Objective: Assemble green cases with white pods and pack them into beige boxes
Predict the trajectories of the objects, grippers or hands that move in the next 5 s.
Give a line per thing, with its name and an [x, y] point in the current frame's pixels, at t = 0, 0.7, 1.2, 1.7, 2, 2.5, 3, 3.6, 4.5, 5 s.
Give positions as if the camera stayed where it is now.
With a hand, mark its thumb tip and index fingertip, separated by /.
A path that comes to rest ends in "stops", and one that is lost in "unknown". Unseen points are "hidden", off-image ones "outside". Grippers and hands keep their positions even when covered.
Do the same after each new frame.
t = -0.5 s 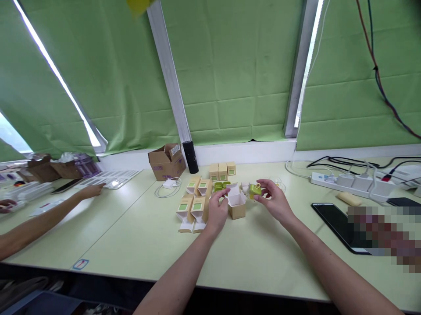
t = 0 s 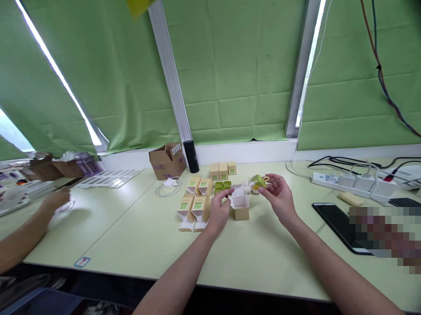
green case with clear lid: [258, 184] [249, 189] [253, 188] [244, 197] [244, 200] [242, 201] [243, 202] [241, 205] stops
right hand: [259, 187]/[267, 178] [251, 192]/[257, 183] [254, 189]/[262, 184] [247, 201]/[247, 192] [248, 207]/[245, 198] [248, 197]/[245, 199] [248, 196]/[244, 198] [241, 200]/[240, 204] [252, 195]/[253, 191] [254, 198]/[253, 193]

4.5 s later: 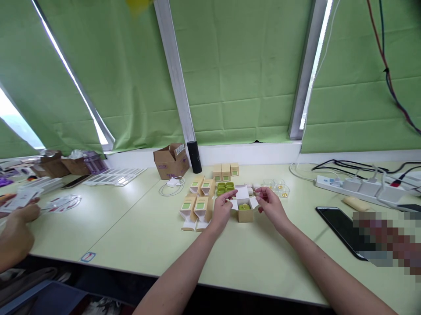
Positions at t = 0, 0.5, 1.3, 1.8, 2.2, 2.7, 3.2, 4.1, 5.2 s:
left hand: [232, 207]/[237, 191] [231, 204]/[237, 191] [241, 201]/[237, 191] [240, 203]/[237, 192] [239, 203]/[237, 193] [240, 202]/[237, 193] [240, 202]/[235, 194] [240, 202]/[239, 201] [239, 211]/[242, 208]
right hand: [255, 196]/[256, 193] [256, 200]/[255, 195] [256, 205]/[255, 196] [254, 201]/[255, 196] [250, 200]/[252, 196] [246, 204]/[250, 197] [247, 204]/[250, 197] [250, 202]/[249, 200] [252, 208]/[251, 206]

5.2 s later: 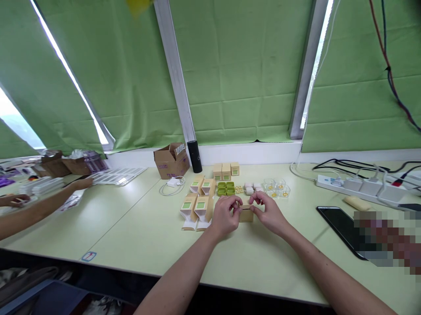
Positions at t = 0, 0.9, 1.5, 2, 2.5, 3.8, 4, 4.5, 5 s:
left hand: [239, 210]/[242, 208] [235, 210]/[241, 211] [236, 211]/[241, 212] [232, 205]/[237, 197] [231, 207]/[236, 207] [231, 207]/[237, 208] [229, 206]/[235, 206] [244, 204]/[242, 191] [250, 211]/[250, 198]
right hand: [253, 207]/[252, 205] [251, 206]/[251, 209] [251, 207]/[250, 210] [254, 209]/[255, 200] [254, 204]/[255, 198] [260, 205]/[258, 199] [264, 211]/[259, 208] [260, 209]/[258, 209] [260, 209]/[258, 209]

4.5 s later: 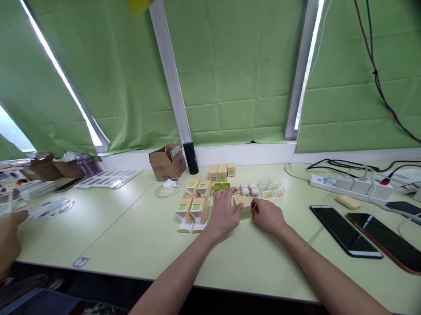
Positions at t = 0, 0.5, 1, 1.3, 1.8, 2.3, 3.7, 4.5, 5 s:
beige cardboard box: [243, 207] [247, 208] [239, 175] [240, 175] [235, 175] [231, 174] stops
left hand: [240, 205]/[238, 192] [245, 213]/[246, 199] [238, 176]/[239, 170] [237, 176]/[239, 172] [236, 182]/[236, 171] [243, 191]/[242, 182] [241, 190]/[241, 183] [229, 205]/[229, 210] [222, 198]/[225, 199]

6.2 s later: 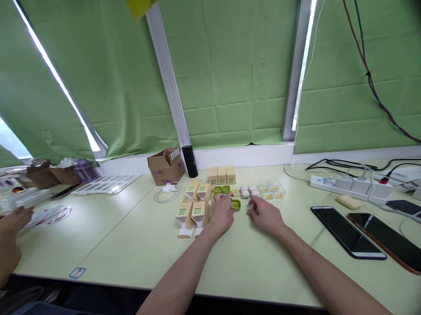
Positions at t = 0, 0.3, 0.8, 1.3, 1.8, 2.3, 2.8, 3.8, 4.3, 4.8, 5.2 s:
open green case shell: [235, 205] [237, 199] [240, 199] [241, 197] [239, 196] [239, 199] [241, 197] [245, 198] [238, 196] [228, 190] [222, 187]
left hand: [231, 210]/[234, 197] [232, 206]/[236, 195] [236, 208]/[235, 193] [237, 206]/[235, 193] [236, 200]/[233, 192] [235, 193]/[233, 198] [235, 195]/[235, 198] [242, 204]/[236, 190] [242, 203]/[239, 189] [227, 193]/[226, 185] [222, 190]/[218, 185]
right hand: [251, 211]/[251, 207] [246, 209]/[248, 194] [245, 205]/[248, 192] [247, 204]/[248, 194] [243, 208]/[244, 192] [244, 207]/[242, 193] [243, 205]/[244, 193] [248, 199]/[244, 193] [249, 196]/[244, 196] [245, 208]/[245, 210] [241, 213]/[236, 214]

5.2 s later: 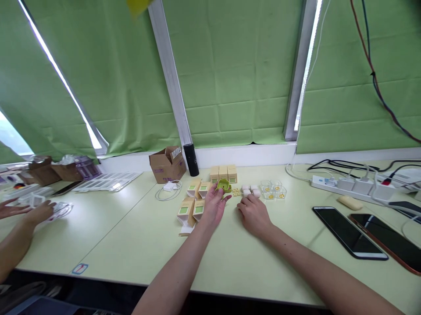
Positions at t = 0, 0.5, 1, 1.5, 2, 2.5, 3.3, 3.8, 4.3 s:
open green case shell: [224, 186] [224, 186] [226, 185] [227, 186] [231, 188] [238, 192] [240, 194] [242, 196] [243, 198]
small gold ring piece: hidden hidden hidden hidden [252, 203] [255, 206] [256, 198] stops
left hand: [224, 189]/[220, 184] [224, 189]/[220, 183] [225, 189]/[222, 183] [227, 190]/[223, 183] [231, 191]/[227, 184] [240, 197]/[235, 187] [242, 198]/[237, 188] [245, 201]/[240, 190] [247, 204]/[239, 192]
right hand: [242, 211]/[238, 213] [240, 203]/[235, 202] [250, 218]/[242, 217] [249, 210]/[245, 213] [251, 201]/[253, 205] [256, 201]/[258, 199] [258, 196]/[258, 196] [259, 196]/[260, 196] [257, 197]/[256, 194]

